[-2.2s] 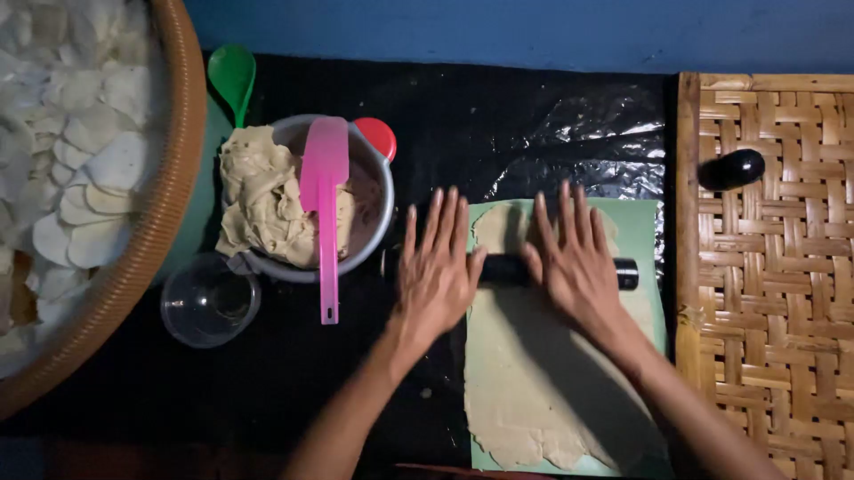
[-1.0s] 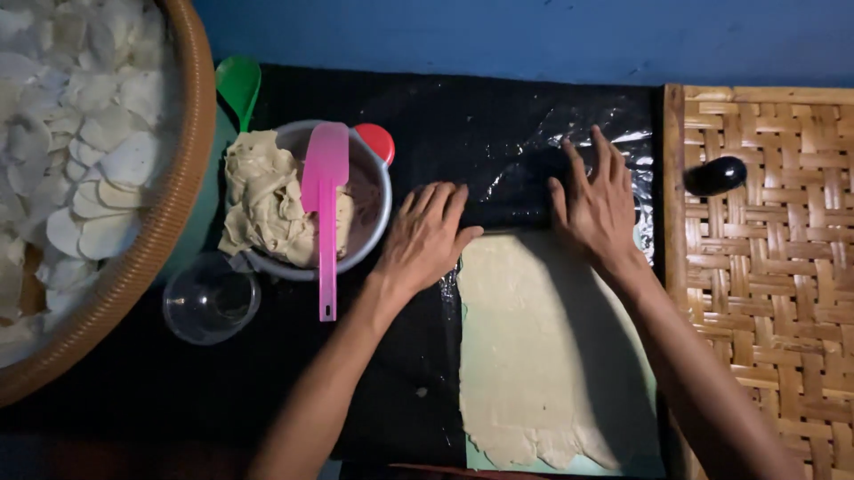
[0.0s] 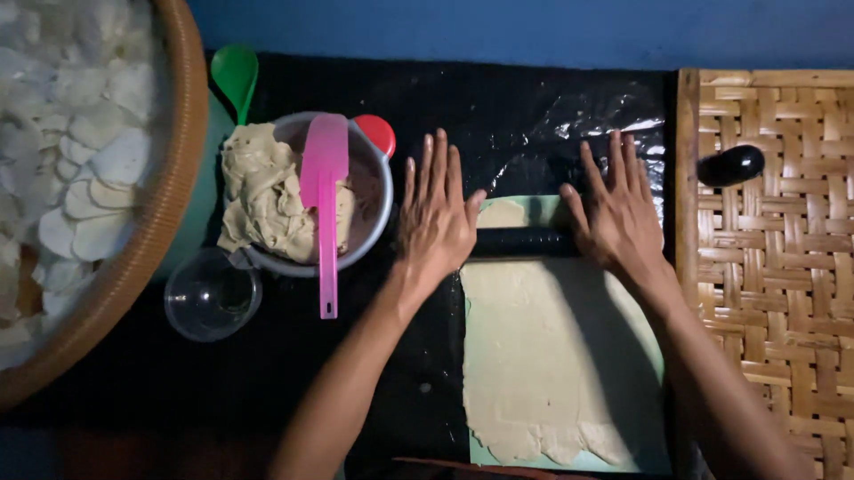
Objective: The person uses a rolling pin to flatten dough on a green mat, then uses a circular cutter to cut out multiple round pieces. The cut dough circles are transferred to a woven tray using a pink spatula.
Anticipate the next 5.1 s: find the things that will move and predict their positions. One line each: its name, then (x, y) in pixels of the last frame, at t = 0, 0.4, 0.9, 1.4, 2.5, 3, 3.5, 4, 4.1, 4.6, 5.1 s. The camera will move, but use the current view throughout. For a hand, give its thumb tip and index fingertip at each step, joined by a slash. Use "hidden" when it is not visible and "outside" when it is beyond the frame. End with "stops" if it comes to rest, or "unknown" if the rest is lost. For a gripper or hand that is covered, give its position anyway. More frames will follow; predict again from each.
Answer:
black rolling pin: (524, 241) (534, 293) (540, 282) (536, 310) (437, 199) (443, 175) (450, 168) stops
small black round cutter: (731, 165) (731, 165) (731, 165) (731, 165) (740, 174) (548, 230) (469, 220) (476, 222) (477, 223) (532, 232) (511, 224)
left hand: (480, 195)/(448, 149) (487, 309)/(460, 254) (507, 248)/(470, 194) (508, 304)/(487, 251) (444, 231)/(414, 201) (474, 174)/(475, 153) (464, 183)/(460, 187) (466, 188)/(463, 188) (465, 186)/(462, 186) stops
right hand: (567, 187)/(587, 141) (580, 305)/(605, 255) (582, 230)/(601, 181) (593, 302)/(619, 255) (709, 184)/(761, 134) (534, 235)/(561, 224) (479, 235)/(492, 208) (480, 223)/(503, 215) (484, 223)/(503, 212) (531, 242)/(547, 201) (510, 231)/(535, 218)

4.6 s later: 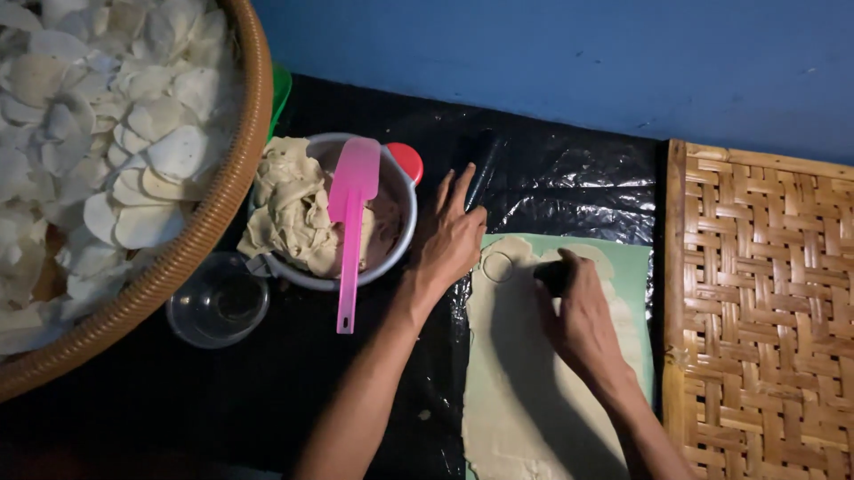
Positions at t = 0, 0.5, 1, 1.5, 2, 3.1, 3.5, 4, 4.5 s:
small black round cutter: (552, 275) (525, 267) (519, 268) (570, 270) (553, 266) (583, 265) (587, 271) (480, 293) (479, 294)
right hand: (540, 286)/(558, 250) (516, 274)/(539, 265) (518, 278)/(535, 254) (568, 277)/(586, 261) (549, 276)/(567, 264) (571, 267)/(601, 267) (569, 273)/(592, 263) (471, 303)/(495, 294) (476, 309)/(495, 286)

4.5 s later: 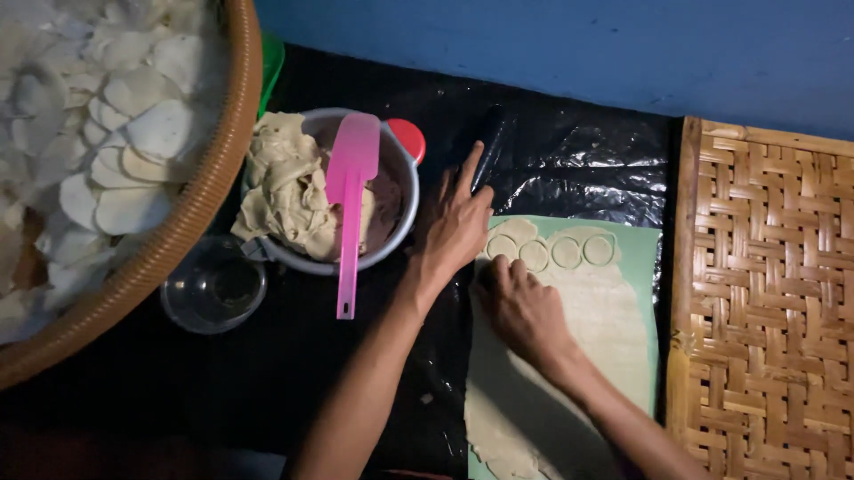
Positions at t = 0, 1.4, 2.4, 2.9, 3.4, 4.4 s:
small black round cutter: (488, 275) (569, 288) (569, 280) (586, 285) (582, 279) (611, 298)
right hand: (484, 290)/(504, 266) (552, 297)/(577, 288) (560, 283)/(584, 281) (576, 291)/(602, 280) (572, 283)/(598, 279) (599, 298)/(628, 302)

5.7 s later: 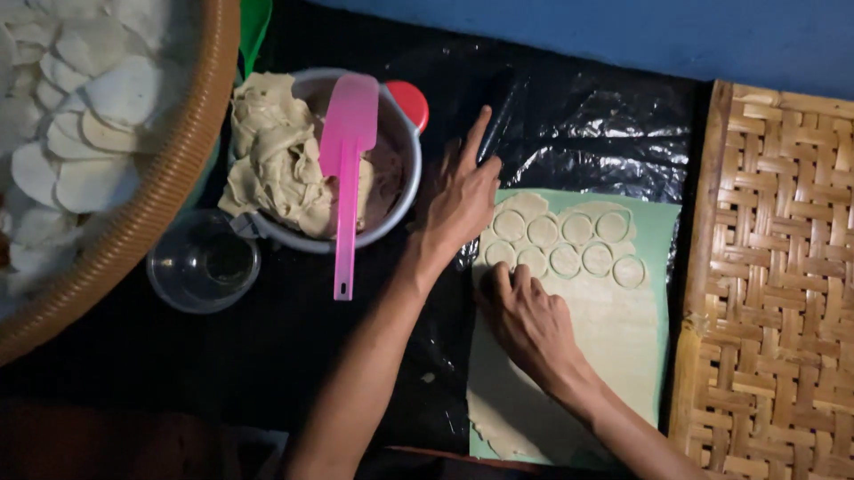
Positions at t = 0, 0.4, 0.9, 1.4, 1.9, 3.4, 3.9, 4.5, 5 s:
small black round cutter: (490, 281) (537, 290) (530, 293) (526, 293) (570, 301) (592, 298) (640, 308) (628, 311) (666, 287)
right hand: (483, 295)/(503, 281) (519, 300)/(548, 281) (518, 301)/(546, 294) (519, 310)/(540, 291) (556, 310)/(585, 294) (601, 314)/(616, 287) (625, 308)/(650, 304) (614, 306)/(644, 317) (652, 281)/(695, 266)

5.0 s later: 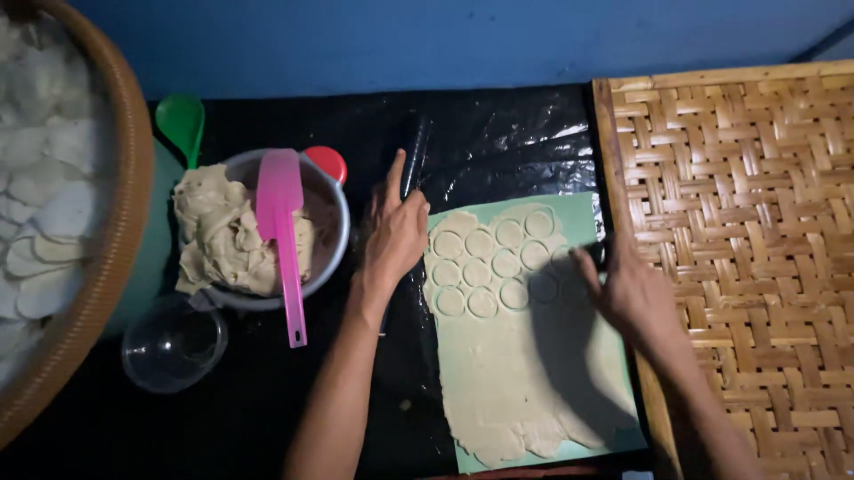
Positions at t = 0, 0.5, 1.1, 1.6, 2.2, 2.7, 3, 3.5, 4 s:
small black round cutter: (595, 256) (562, 186) (575, 162) (453, 281) (444, 280) (487, 291) (482, 283) (493, 282) (515, 286)
green mat with rolled dough sheet: (528, 329) (530, 321) (529, 283) (522, 283) stops
left hand: (425, 205)/(422, 205) (424, 204)/(418, 203) (409, 209)/(422, 172) (414, 213)/(420, 179) stops
right hand: (578, 253)/(616, 230) (544, 190)/(567, 188) (553, 160)/(588, 142) (436, 294)/(465, 272) (433, 287)/(458, 272) (474, 306)/(496, 276) (471, 293)/(495, 279) (482, 291)/(506, 273) (506, 297)/(527, 276)

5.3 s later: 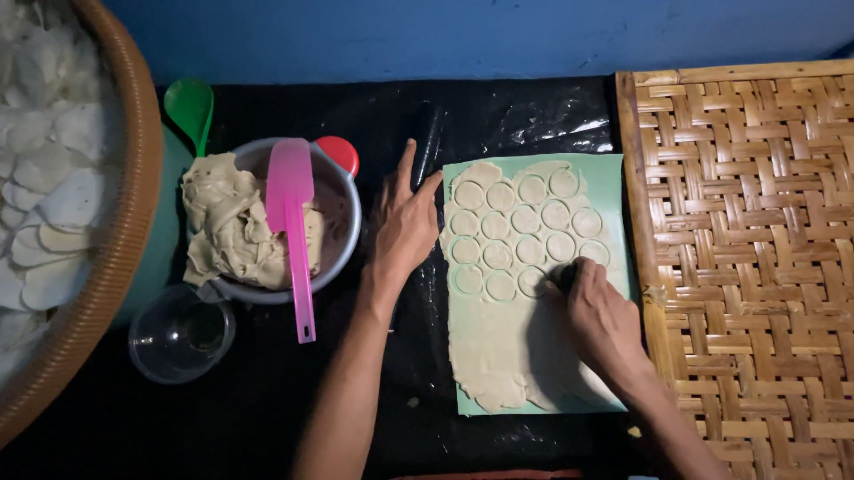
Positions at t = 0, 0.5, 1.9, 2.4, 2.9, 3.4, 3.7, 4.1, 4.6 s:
small black round cutter: (564, 276) (559, 271) (603, 283) (571, 424) (562, 369) (464, 283) (460, 282) (479, 280) (468, 315)
green mat with rolled dough sheet: (539, 283) (539, 283) (539, 283) (540, 279) (534, 256) (529, 251) stops
left hand: (430, 203)/(440, 175) (430, 203)/(441, 173) (432, 200)/(441, 172) (431, 198)/(440, 171) (426, 198)/(430, 153) (423, 192)/(405, 146) stops
right hand: (546, 285)/(578, 274) (545, 279)/(573, 270) (587, 285)/(620, 280) (568, 436)/(592, 403) (555, 378)/(585, 363) (453, 297)/(475, 276) (466, 296)/(476, 276) (465, 290)/(489, 279) (458, 327)/(480, 297)

